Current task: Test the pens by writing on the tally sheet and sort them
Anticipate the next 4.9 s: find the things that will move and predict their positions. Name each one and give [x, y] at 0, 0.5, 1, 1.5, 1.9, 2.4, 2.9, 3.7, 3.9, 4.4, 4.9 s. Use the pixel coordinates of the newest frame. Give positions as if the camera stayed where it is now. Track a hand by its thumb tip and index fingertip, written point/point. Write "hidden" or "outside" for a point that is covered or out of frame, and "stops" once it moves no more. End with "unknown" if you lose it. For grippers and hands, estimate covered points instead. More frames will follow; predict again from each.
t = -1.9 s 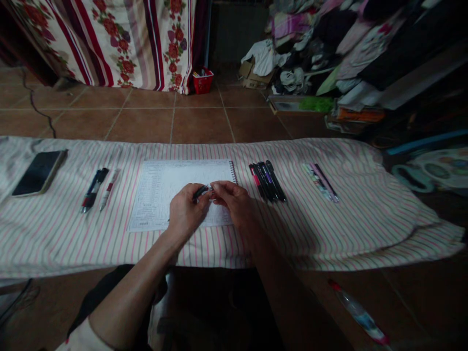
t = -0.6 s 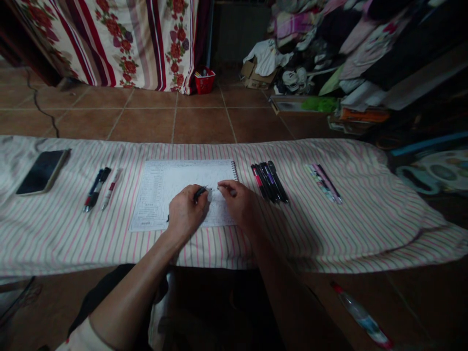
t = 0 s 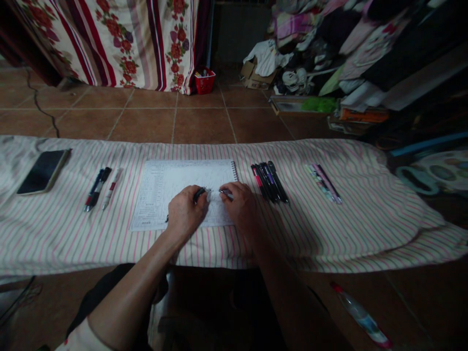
right hand: [223, 194]/[219, 191] [223, 191]/[221, 184] [214, 193]/[211, 193] [208, 191]/[207, 191] [215, 186]/[213, 183] [216, 185]/[216, 178] [215, 184]/[216, 181] [214, 185]/[215, 181] [213, 185]/[215, 181] stops

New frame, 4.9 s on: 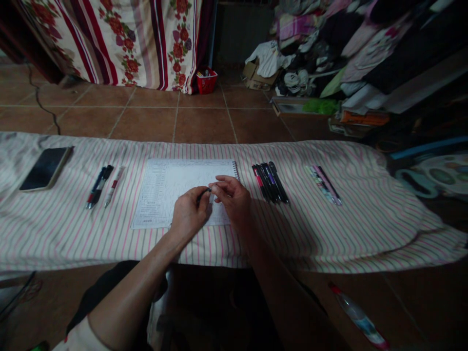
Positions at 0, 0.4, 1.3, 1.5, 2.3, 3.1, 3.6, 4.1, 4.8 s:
right hand: [212, 186]/[215, 179] [213, 186]/[214, 180] [213, 187]/[216, 177] [213, 187]/[215, 180] [214, 186]/[213, 183] [214, 186]/[211, 183] [214, 185]/[211, 182] [214, 186]/[211, 184] [239, 181]/[235, 177]

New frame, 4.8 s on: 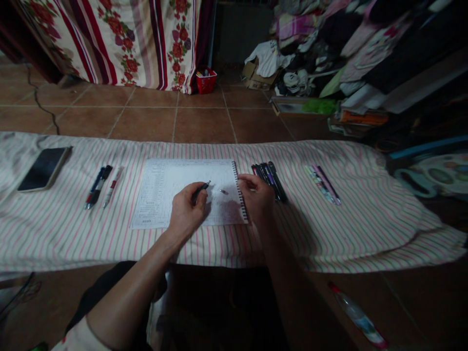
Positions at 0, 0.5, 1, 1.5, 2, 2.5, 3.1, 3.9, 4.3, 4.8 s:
black pen: [197, 193] [197, 193] [198, 194] [202, 197] stops
small metal pen tip cone: [224, 192] [224, 191] [228, 181] [220, 183] [217, 187] [215, 189] [214, 189] [217, 192] hidden hidden
left hand: [205, 192]/[207, 186] [205, 192]/[206, 186] [206, 194]/[209, 188] [209, 196]/[212, 191] [209, 197]/[214, 191] [209, 197]/[213, 191] [209, 197]/[215, 191] [209, 200]/[214, 199] [212, 202]/[215, 201] [212, 202]/[212, 193]
right hand: [238, 180]/[235, 177] [223, 193]/[218, 188] [228, 181]/[225, 177] [222, 183]/[220, 178] [219, 184]/[218, 180] [217, 185]/[216, 182] [216, 186]/[214, 184] [216, 190]/[214, 189] [216, 192]/[216, 195] [218, 189]/[219, 195]

